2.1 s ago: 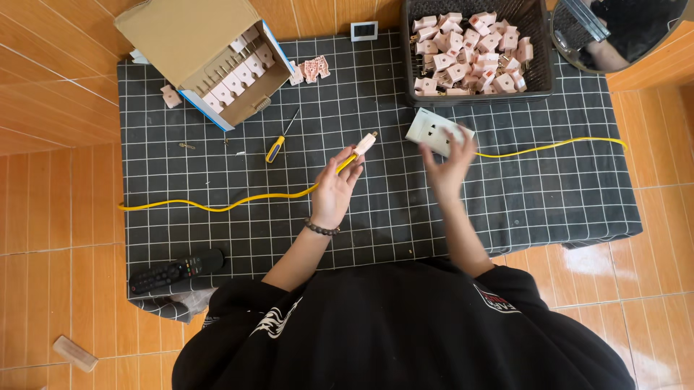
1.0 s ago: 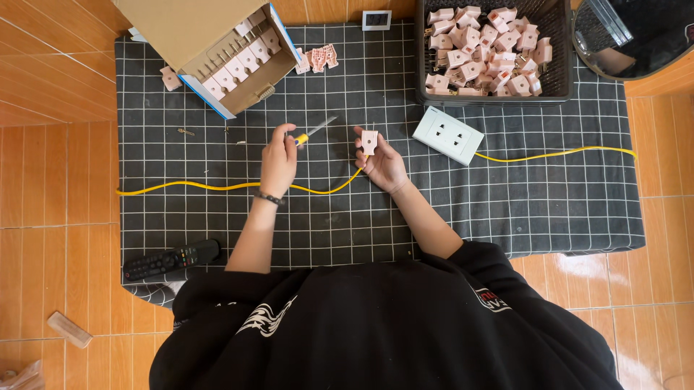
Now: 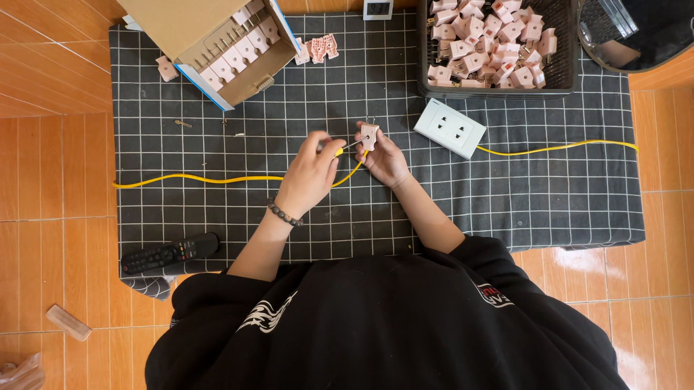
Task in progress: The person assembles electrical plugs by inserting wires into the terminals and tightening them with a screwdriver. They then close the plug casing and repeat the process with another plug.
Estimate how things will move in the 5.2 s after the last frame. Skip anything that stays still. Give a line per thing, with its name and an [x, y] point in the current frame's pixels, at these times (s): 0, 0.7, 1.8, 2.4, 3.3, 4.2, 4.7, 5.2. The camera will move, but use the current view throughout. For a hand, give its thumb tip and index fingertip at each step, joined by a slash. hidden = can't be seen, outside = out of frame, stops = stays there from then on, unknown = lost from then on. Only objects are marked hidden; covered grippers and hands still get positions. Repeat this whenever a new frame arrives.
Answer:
yellow-handled screwdriver: [339, 151] [331, 145] [328, 144] [326, 146] stops
left hand: [335, 159]/[342, 146] [328, 149]/[332, 141] [326, 146]/[330, 132] [324, 136]/[325, 147] [326, 145]/[328, 132] [323, 144]/[325, 138] [323, 138]/[325, 148] [330, 142]/[328, 136]

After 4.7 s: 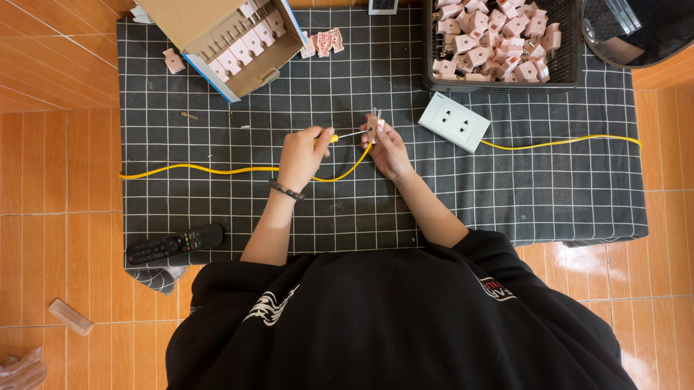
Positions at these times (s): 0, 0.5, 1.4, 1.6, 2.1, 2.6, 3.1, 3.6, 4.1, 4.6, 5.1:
yellow-handled screwdriver: [334, 138] [336, 136] [335, 135] [333, 139] [313, 136] stops
pink plug casing cover half: [371, 128] [372, 128] [371, 129] [370, 129] [371, 138] [366, 148] [337, 142] [342, 136] stops
pink plug casing base half: [375, 129] [376, 129] [375, 130] [374, 130] [375, 139] [371, 148] [373, 142] [393, 125] [396, 135] stops
brass plug pin: hidden hidden hidden hidden hidden hidden [370, 132] [352, 114] [357, 125] [367, 138] [368, 138]
brass plug pin: hidden hidden hidden hidden hidden hidden [376, 132] [358, 112] [364, 124] [371, 138] [373, 139]
left hand: [330, 129]/[331, 140] [337, 134]/[335, 128] [331, 137]/[334, 128] [327, 128]/[327, 141] [310, 142]/[310, 134] [371, 163]/[371, 133] [342, 156]/[338, 131] [354, 145]/[358, 147] [359, 156]/[360, 158] [339, 153]/[338, 146] [341, 150]/[345, 131]
right hand: [377, 125]/[366, 114] [377, 126]/[366, 115] [376, 125]/[366, 115] [374, 126]/[364, 116] [376, 133]/[367, 125] [371, 141]/[361, 138] [375, 139]/[364, 131] [383, 131]/[393, 113] [386, 134]/[391, 120] [378, 134]/[372, 129] [381, 138]/[375, 132]

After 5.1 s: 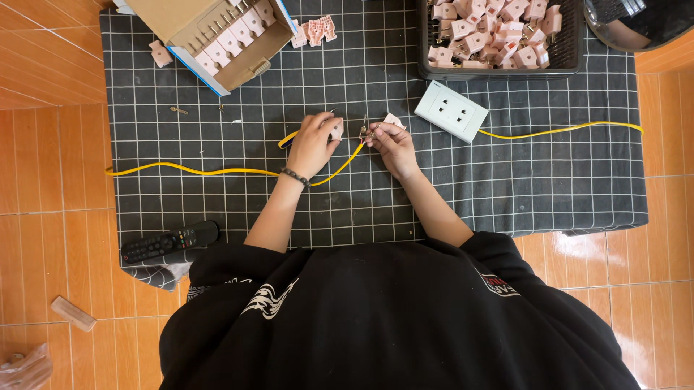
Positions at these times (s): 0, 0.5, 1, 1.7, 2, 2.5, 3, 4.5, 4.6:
yellow-handled screwdriver: [299, 132] [301, 122] [327, 140] [330, 140] [332, 141] [330, 142] [328, 142] [346, 157] [346, 158]
left hand: [336, 142]/[339, 122] [292, 131]/[299, 114] [324, 148]/[327, 137] [324, 151]/[330, 139] [325, 150]/[333, 140] [326, 134]/[323, 139] [334, 143]/[333, 136] [351, 164]/[346, 158] [351, 164]/[346, 158]
right hand: [376, 129]/[370, 123] [375, 129]/[371, 124] [374, 130]/[370, 125] [371, 131]/[368, 126] [370, 132]/[368, 127] [368, 133]/[367, 129] [370, 132]/[368, 127] [362, 141]/[365, 138] [360, 142]/[365, 139]

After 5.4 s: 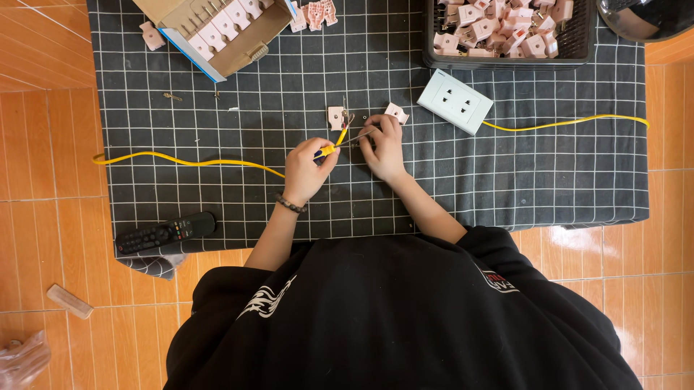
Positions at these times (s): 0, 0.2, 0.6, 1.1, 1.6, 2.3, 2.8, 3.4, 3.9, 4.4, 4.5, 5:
yellow-handled screwdriver: [332, 149] [334, 151] [348, 163] [337, 148] [332, 147] [332, 143] [333, 138] [332, 135] [331, 136] [290, 116] stops
brass plug pin: [347, 114] [349, 116] [372, 131] [376, 133] stops
left hand: [336, 149]/[333, 146] [337, 153]/[335, 148] [347, 166]/[348, 162] [335, 153]/[336, 143] [330, 149]/[334, 142] [329, 146]/[333, 140] [331, 138]/[331, 137] [326, 137]/[331, 124] [326, 124]/[323, 135] [291, 122]/[288, 110] [313, 122]/[314, 113] [365, 140]/[364, 141]
right hand: [361, 135]/[361, 137] [358, 131]/[358, 125] [375, 127]/[365, 129] [379, 127]/[375, 127] [378, 127]/[375, 127] [375, 129]/[373, 129] [376, 128]/[374, 127] [376, 127]/[376, 126] [376, 126]/[374, 125] [375, 129]/[373, 131] stops

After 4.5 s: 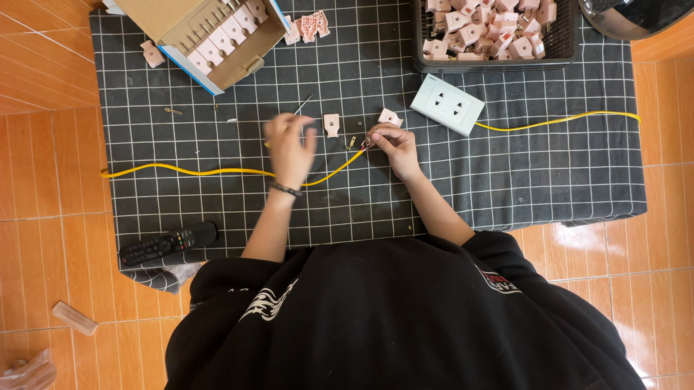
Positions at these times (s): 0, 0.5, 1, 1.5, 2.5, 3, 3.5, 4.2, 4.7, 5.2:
pink plug casing base half: [389, 118] [389, 118] [389, 118] [389, 118] [389, 118] [389, 118] [389, 118] [381, 141] [368, 160] [366, 164]
brass plug pin: [369, 140] [368, 141] [367, 141] [368, 142] [362, 146] [362, 134] [359, 155] [354, 150] [362, 152] [359, 158]
left hand: [309, 129]/[310, 121] [360, 145]/[360, 146] [361, 143]/[361, 143] [363, 144]/[362, 145] [362, 157]/[361, 156] [355, 160]/[355, 159] [353, 163]/[360, 159] [344, 149]/[348, 146] [351, 150]/[359, 149] [346, 152]/[355, 152]
right hand: [370, 134]/[368, 136] [370, 136]/[368, 140] [370, 136]/[368, 142] [366, 141]/[369, 149] [362, 144]/[361, 149] [367, 130]/[364, 130] [361, 165]/[357, 170] [386, 132]/[373, 132] [373, 157]/[359, 152] [362, 165]/[356, 157]

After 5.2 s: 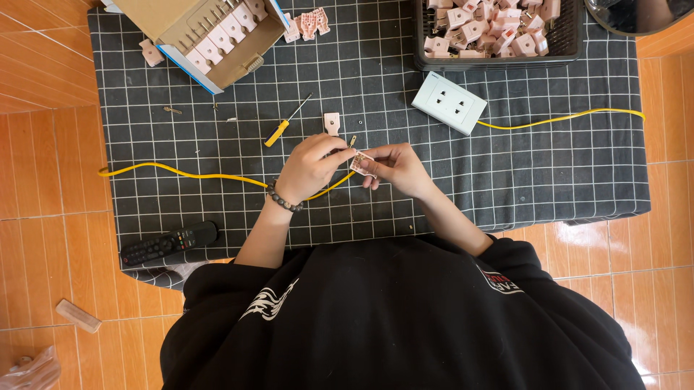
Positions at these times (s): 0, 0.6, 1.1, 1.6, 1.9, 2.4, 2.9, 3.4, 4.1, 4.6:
yellow-handled screwdriver: [286, 124] [295, 126] [333, 149] [340, 150] [338, 151] [337, 150] [341, 148] [337, 148] [342, 144] [342, 145]
pink plug casing base half: [363, 164] [378, 127] [375, 131] stops
brass plug pin: [357, 158] [376, 120] [372, 124] stops
left hand: [343, 152]/[353, 152] [284, 136]/[286, 123] [334, 152]/[333, 144] [335, 150]/[337, 149] [330, 149]/[335, 152] [327, 143]/[333, 154] [343, 148]/[344, 140] [343, 145]/[334, 130] [342, 143]/[344, 131] [346, 145]/[346, 128]
right hand: [360, 165]/[354, 157] [378, 125]/[377, 118] [374, 129]/[375, 119] stops

